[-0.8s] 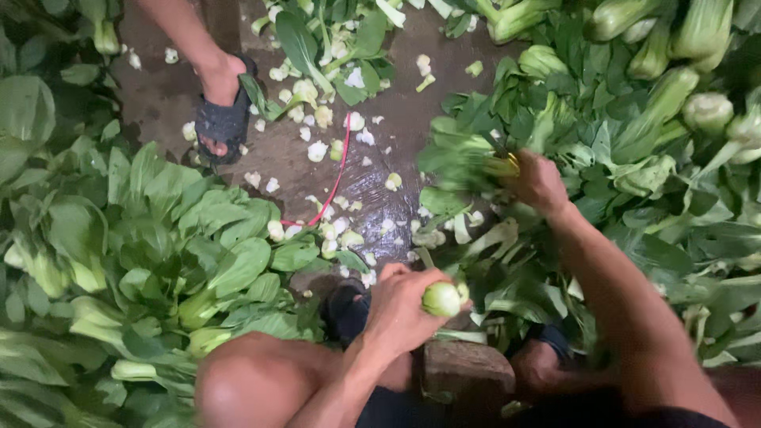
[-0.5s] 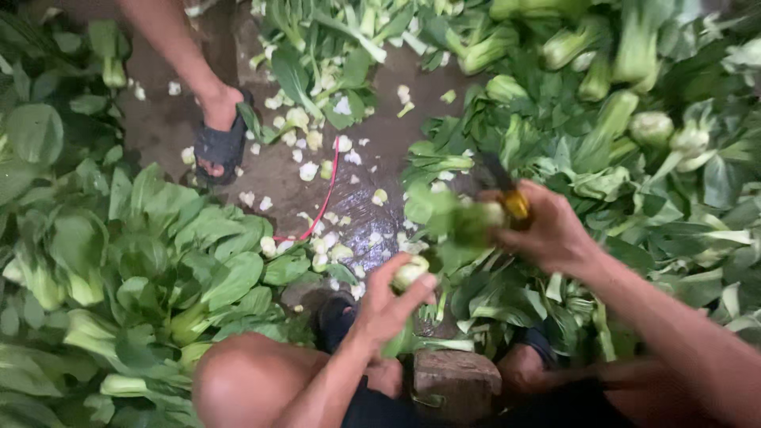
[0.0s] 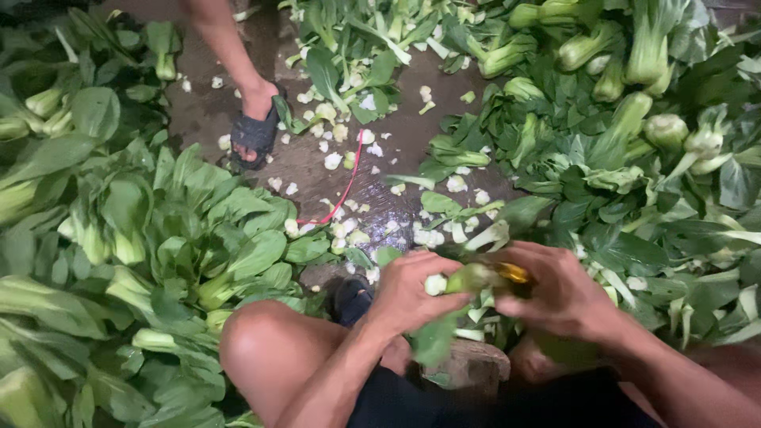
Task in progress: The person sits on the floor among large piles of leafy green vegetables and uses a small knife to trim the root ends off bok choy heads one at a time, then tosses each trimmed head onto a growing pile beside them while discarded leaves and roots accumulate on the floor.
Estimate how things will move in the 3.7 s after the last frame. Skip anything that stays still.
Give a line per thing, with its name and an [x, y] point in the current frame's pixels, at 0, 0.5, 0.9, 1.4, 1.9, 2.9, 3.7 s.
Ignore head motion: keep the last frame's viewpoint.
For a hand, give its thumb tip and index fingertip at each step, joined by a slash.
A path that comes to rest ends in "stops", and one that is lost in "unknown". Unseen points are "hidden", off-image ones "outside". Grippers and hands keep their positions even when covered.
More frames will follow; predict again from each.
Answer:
small yellow-handled knife: [504, 271] [466, 273] [507, 254] [478, 182] [477, 194] [514, 245] [529, 210]
bok choy head with pale round base: [435, 285] [423, 285] [421, 271] [416, 272] [443, 277] [442, 308] [444, 260]
small leafy bok choy head: [461, 285] [446, 289] [476, 287] [437, 282] [459, 274] [466, 303] [465, 267]
slender green bok choy head: [461, 156] [461, 156] [461, 156] [461, 156] [434, 212] [449, 267] [488, 249]
left hand: [467, 295]/[459, 267] [456, 292]/[451, 267] [463, 299]/[434, 237] [454, 287]/[437, 263] [456, 283]/[450, 264] [454, 299]/[462, 281] [473, 294]/[463, 269]
right hand: [497, 298]/[489, 269] [499, 286]/[485, 246] [475, 281]/[477, 249] [478, 192]/[480, 184] [475, 227]/[462, 207] [511, 271]/[513, 246] [504, 253]/[509, 235]

